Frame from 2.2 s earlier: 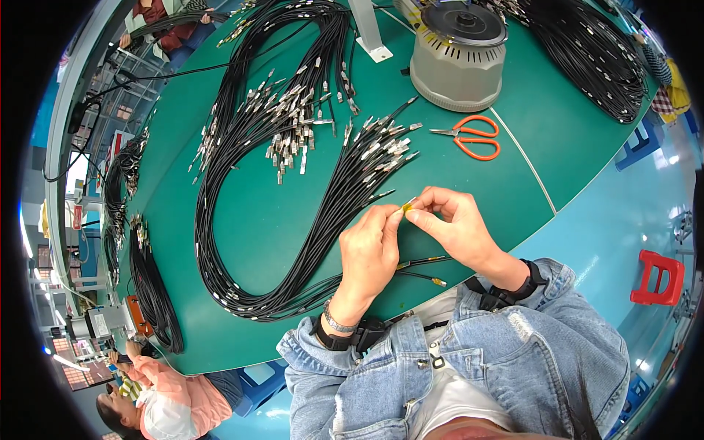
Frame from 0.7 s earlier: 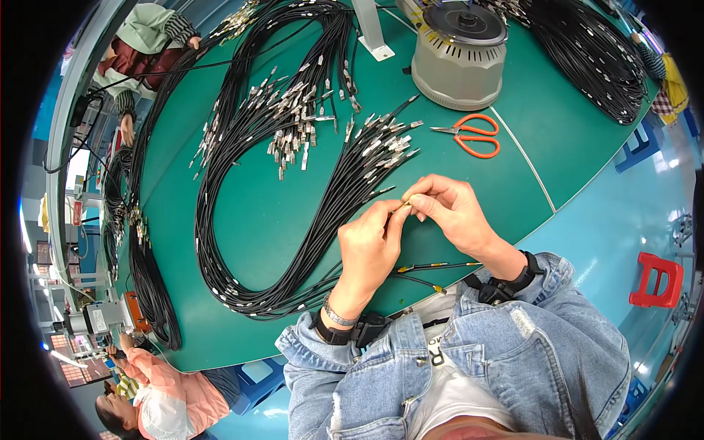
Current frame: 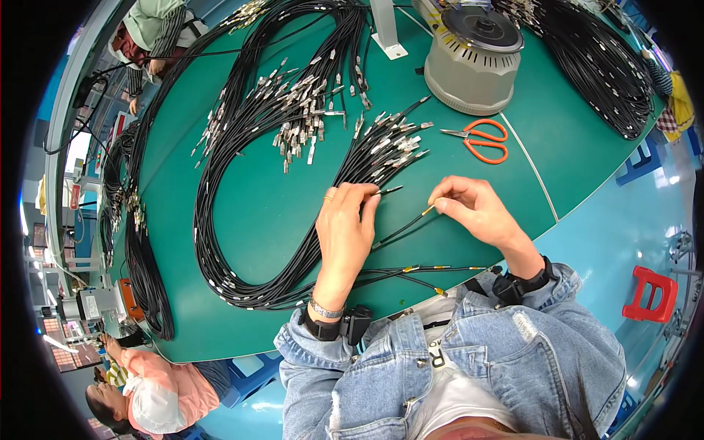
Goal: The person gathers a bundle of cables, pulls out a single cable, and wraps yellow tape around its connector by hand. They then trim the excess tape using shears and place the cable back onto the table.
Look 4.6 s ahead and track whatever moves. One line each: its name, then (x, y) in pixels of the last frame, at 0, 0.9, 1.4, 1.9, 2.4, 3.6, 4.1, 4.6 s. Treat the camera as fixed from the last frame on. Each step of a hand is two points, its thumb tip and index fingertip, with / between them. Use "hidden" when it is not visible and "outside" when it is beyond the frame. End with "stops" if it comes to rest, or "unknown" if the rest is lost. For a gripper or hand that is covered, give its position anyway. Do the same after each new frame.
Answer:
piece of yellow tape: hidden (472, 39) (458, 42) (393, 206) (392, 198) (394, 199) (394, 199) (389, 195)
left hand: (378, 199)/(375, 195) (385, 189)/(385, 182) (375, 194)/(375, 186) (376, 202)/(374, 195) (379, 205)/(379, 198) (382, 208)/(380, 201) (383, 209)/(382, 203) (379, 204)/(378, 197)
right hand: (439, 197)/(434, 197) (479, 44)/(471, 48) (471, 45)/(473, 56) (397, 208)/(398, 211) (398, 204)/(402, 208) (397, 204)/(404, 208) (397, 212)/(401, 207) (395, 207)/(394, 201)

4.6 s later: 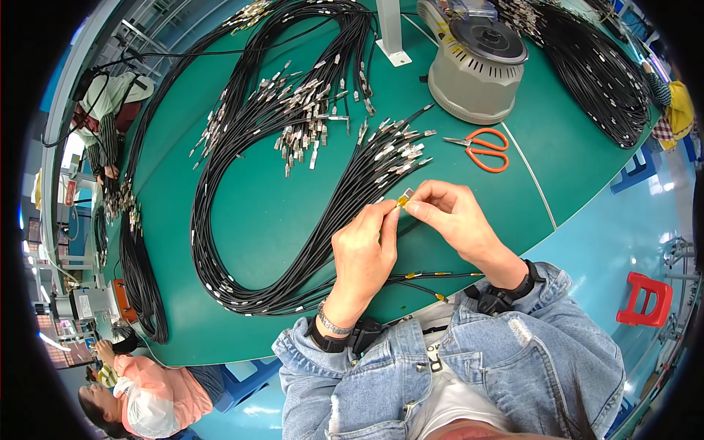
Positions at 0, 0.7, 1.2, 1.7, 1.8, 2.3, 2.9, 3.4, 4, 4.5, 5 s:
left hand: (393, 210)/(392, 202) (397, 210)/(396, 199) (398, 212)/(398, 201) (401, 213)/(401, 202) (402, 213)/(403, 202) (396, 211)/(403, 196) (399, 205)/(399, 194) (398, 207)/(396, 210) (392, 206)/(397, 216) (394, 211)/(403, 228) (394, 209)/(396, 215)
right hand: (409, 213)/(406, 207) (412, 208)/(413, 211) (413, 208)/(414, 211) (414, 206)/(417, 211) (413, 205)/(417, 212) (417, 205)/(415, 208) (420, 202)/(415, 205) (417, 203)/(414, 207) stops

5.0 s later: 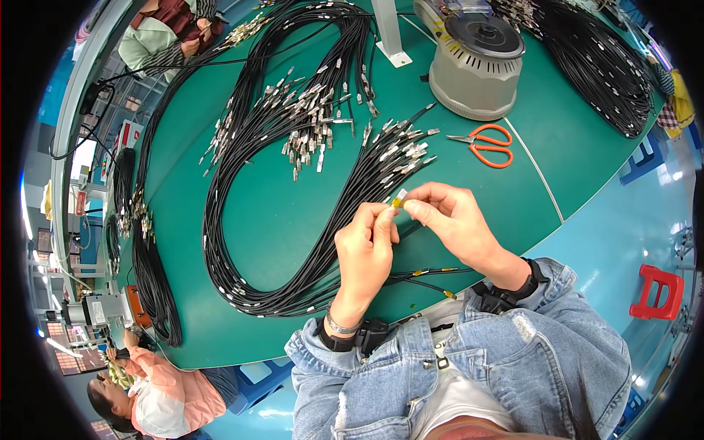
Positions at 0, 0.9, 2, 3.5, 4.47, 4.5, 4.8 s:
black cable with metal connector: (394, 206) (399, 213) (412, 248) stops
piece of yellow tape: (396, 202) (404, 210) (427, 242) stops
piece of yellow tape: hidden hidden (447, 47) (395, 228) (372, 217) stops
left hand: (392, 208)/(394, 215) (417, 209)/(419, 210) (388, 212)/(385, 207) (379, 227)/(374, 227) (365, 225)/(364, 210) stops
right hand: (410, 205)/(404, 205) (429, 203)/(414, 200) (453, 47)/(451, 52) (396, 232)/(398, 237) (374, 219)/(378, 225) stops

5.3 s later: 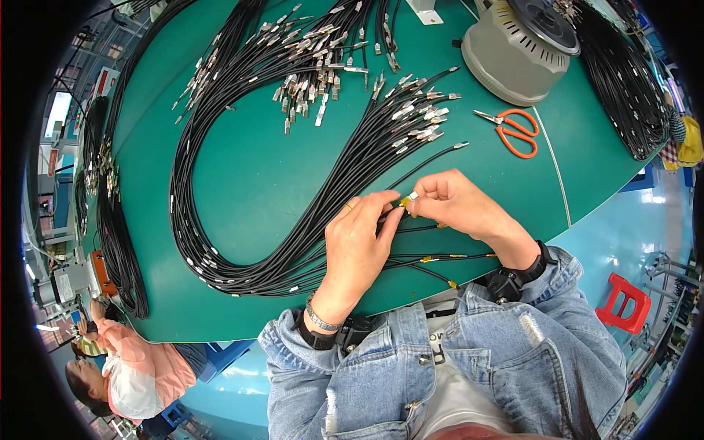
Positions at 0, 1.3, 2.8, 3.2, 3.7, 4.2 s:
left hand: (394, 210)/(394, 198) (393, 209)/(401, 196) (389, 208)/(390, 204) (387, 205)/(390, 209) stops
right hand: (408, 204)/(416, 215) (411, 209)/(413, 219) (407, 209)/(402, 211) stops

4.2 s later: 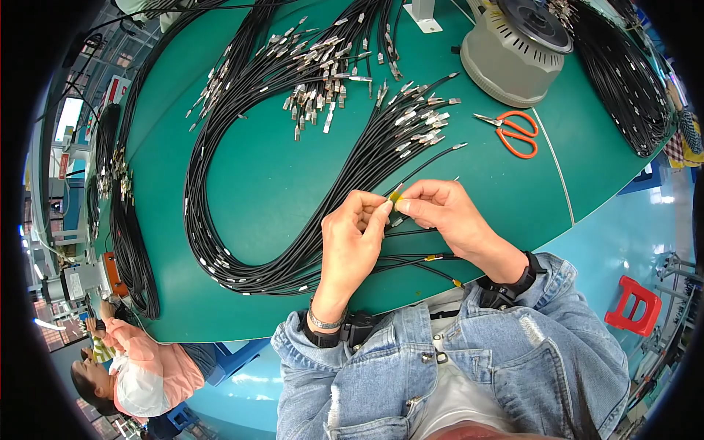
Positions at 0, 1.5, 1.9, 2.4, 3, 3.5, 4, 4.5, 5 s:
black cable with metal connector: (391, 200) (393, 205) (404, 205) (414, 204) hidden hidden hidden hidden hidden
piece of yellow tape: (394, 197) (397, 202) (407, 202) (416, 201) hidden hidden hidden hidden hidden
left hand: (388, 206)/(383, 206) (384, 204)/(388, 215) (396, 206)/(397, 213) (414, 210)/(405, 208) (438, 211)/(428, 197) (460, 193)/(456, 183) (451, 188)/(447, 179) (442, 186)/(442, 171) (461, 181)/(455, 171)
right hand: (403, 203)/(397, 205) (403, 205)/(401, 206) (413, 195)/(405, 196) (420, 197)/(414, 200) (527, 100)/(510, 94) (525, 4)/(512, 3) (541, 12)/(519, 1) (582, 26)/(579, 4) (544, 155)/(530, 148)

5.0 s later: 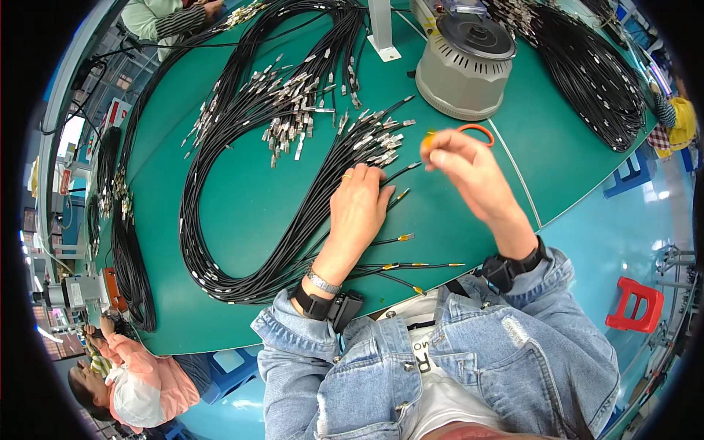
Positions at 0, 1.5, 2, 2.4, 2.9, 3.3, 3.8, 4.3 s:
black cable with metal connector: (401, 170) (406, 173) (412, 178) (414, 179) (415, 181) (414, 182) (423, 177) (411, 185)
piece of yellow tape: (428, 140) (422, 173) (436, 166) (437, 157) stops
left hand: (387, 190)/(380, 182) (414, 166)/(413, 165) (416, 169)/(420, 156) (422, 168)/(425, 156) (427, 172)/(428, 157) (429, 173)/(432, 152) (430, 169)/(442, 151) (437, 171)/(437, 156)
right hand: (435, 155)/(425, 152) (424, 181)/(423, 173) (438, 170)/(437, 172) (443, 166)/(442, 170) stops

